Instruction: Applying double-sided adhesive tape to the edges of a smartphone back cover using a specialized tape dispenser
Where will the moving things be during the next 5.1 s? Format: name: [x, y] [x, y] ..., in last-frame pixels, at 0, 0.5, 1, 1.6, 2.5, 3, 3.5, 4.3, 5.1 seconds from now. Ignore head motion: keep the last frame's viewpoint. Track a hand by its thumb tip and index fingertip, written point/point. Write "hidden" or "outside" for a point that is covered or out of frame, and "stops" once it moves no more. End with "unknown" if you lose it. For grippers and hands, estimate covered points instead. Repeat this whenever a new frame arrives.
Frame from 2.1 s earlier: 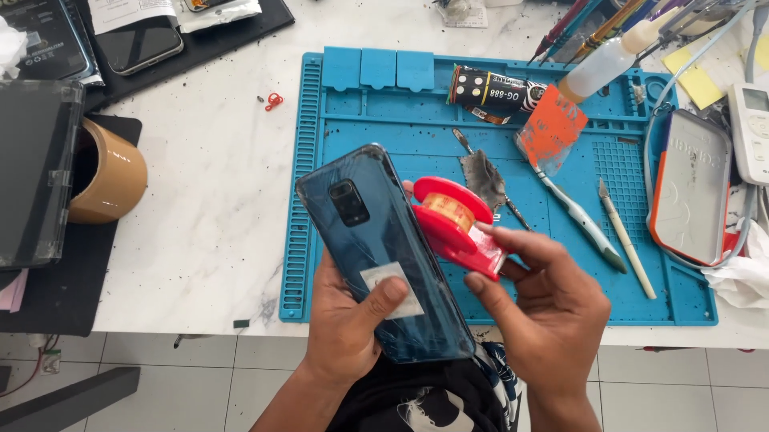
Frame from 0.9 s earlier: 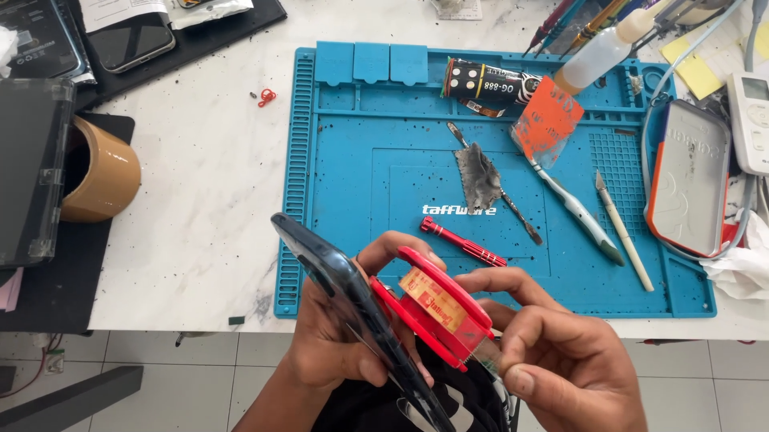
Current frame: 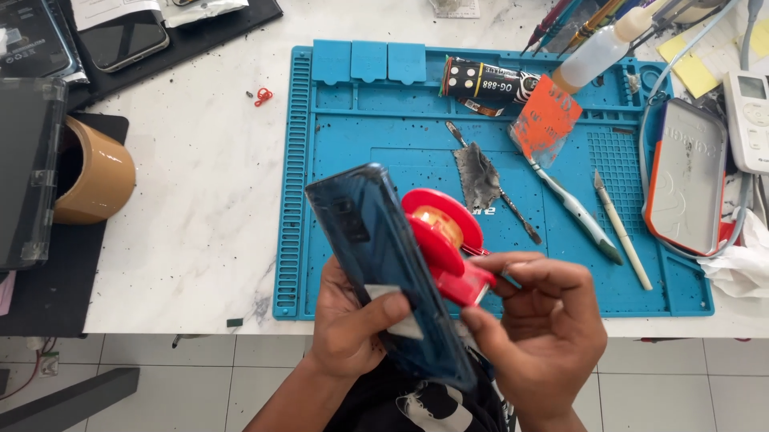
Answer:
blue smartphone with cracked back: [389, 276] [367, 233] [371, 236] [388, 259] [424, 275] [421, 270] [413, 292] [408, 312] [364, 244]
red tape dispenser: [447, 244] [451, 203] [471, 194] stops
left hand: [401, 298]/[402, 252] [388, 244]/[362, 204] [389, 246]/[368, 204] [415, 274]/[402, 237] [446, 300]/[440, 258] [432, 271]/[430, 227] [427, 299]/[438, 267] [396, 367]/[430, 333] [386, 283]/[380, 256]
right hand: [470, 310]/[516, 275] [498, 226]/[532, 221] [519, 246]/[541, 236] [472, 381]/[477, 324] [449, 381]/[455, 258] [488, 378]/[471, 272] [472, 400]/[461, 294] [452, 418]/[463, 295] [419, 337]/[446, 303]

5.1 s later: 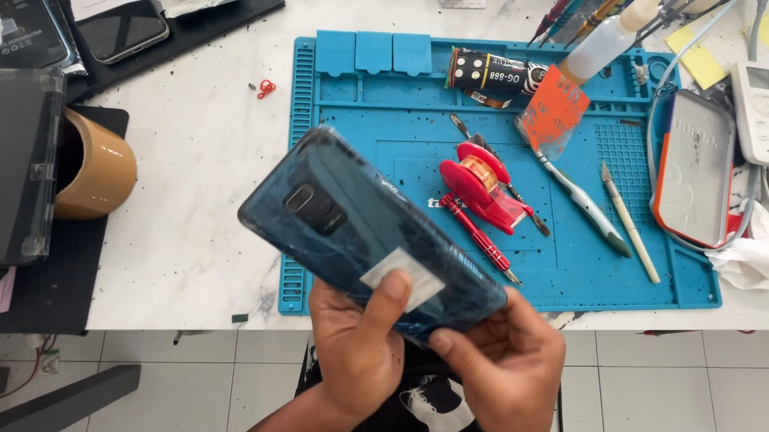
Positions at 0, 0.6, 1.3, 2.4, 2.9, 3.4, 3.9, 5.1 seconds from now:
blue smartphone with cracked back: [373, 238] [312, 219] [359, 298] [372, 279] [363, 218] [346, 221] [332, 276] [276, 285]
red tape dispenser: [483, 187] [479, 181] [446, 289] [445, 280] [503, 152] [446, 177] stops
small strip of clear tape: hidden hidden hidden hidden hidden hidden [454, 308] [427, 324]
left hand: [397, 276]/[390, 250] [354, 245]/[351, 174] [370, 364]/[419, 234] [365, 330]/[405, 262] [387, 250]/[389, 165] [387, 257]/[382, 178] [407, 316]/[412, 256] [282, 313]/[260, 208]
right hand: [429, 331]/[454, 296] [480, 223]/[530, 177] [477, 310]/[465, 290] [507, 307]/[499, 302] [512, 202]/[557, 205] [496, 341]/[483, 340] [462, 315]/[453, 322] [439, 345]/[432, 343]

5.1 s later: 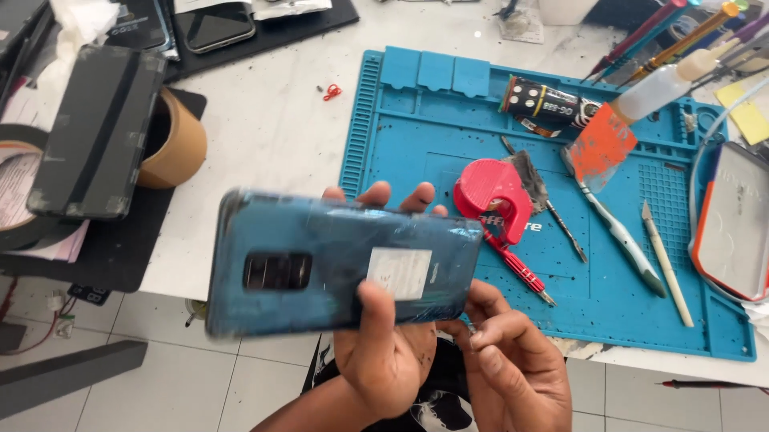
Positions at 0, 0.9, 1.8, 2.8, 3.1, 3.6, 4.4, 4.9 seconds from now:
blue smartphone with cracked back: [351, 266] [464, 345] [463, 369] [449, 352] [429, 375] [441, 374] [452, 368] [453, 361]
small strip of clear tape: [472, 329] hidden [541, 357] [534, 313] [531, 330] [528, 358] [525, 360] [521, 346]
left hand: [361, 290]/[339, 197] [476, 361]/[470, 295] [484, 358]/[460, 317] [460, 350]/[435, 318] [447, 367]/[415, 326] [458, 367]/[432, 328] [477, 350]/[449, 320] [475, 334]/[452, 311]
right hand: [483, 350]/[475, 347] [506, 315]/[518, 333] [545, 342]/[547, 364] [641, 323]/[581, 292] [615, 361]/[584, 295] [539, 356]/[564, 313] [550, 368]/[586, 320] [540, 345]/[573, 307]

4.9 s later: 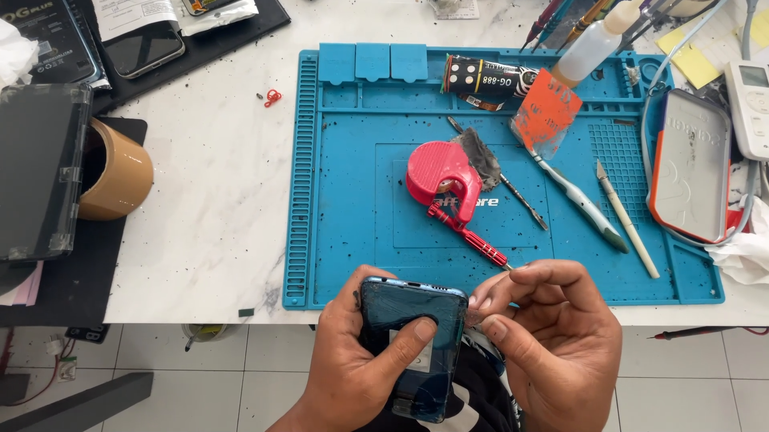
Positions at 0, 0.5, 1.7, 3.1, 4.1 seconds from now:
blue smartphone with cracked back: [411, 348] [415, 350] [447, 203] [481, 149] [396, 128]
left hand: [429, 318]/[407, 299] [434, 320]/[406, 305] [475, 153]/[465, 161] [502, 101]/[480, 133] [389, 93]/[404, 69]
right hand: [487, 320]/[517, 277] [457, 307]/[510, 273] [507, 166]/[568, 150] [486, 125]/[508, 101] [481, 226]/[501, 159]

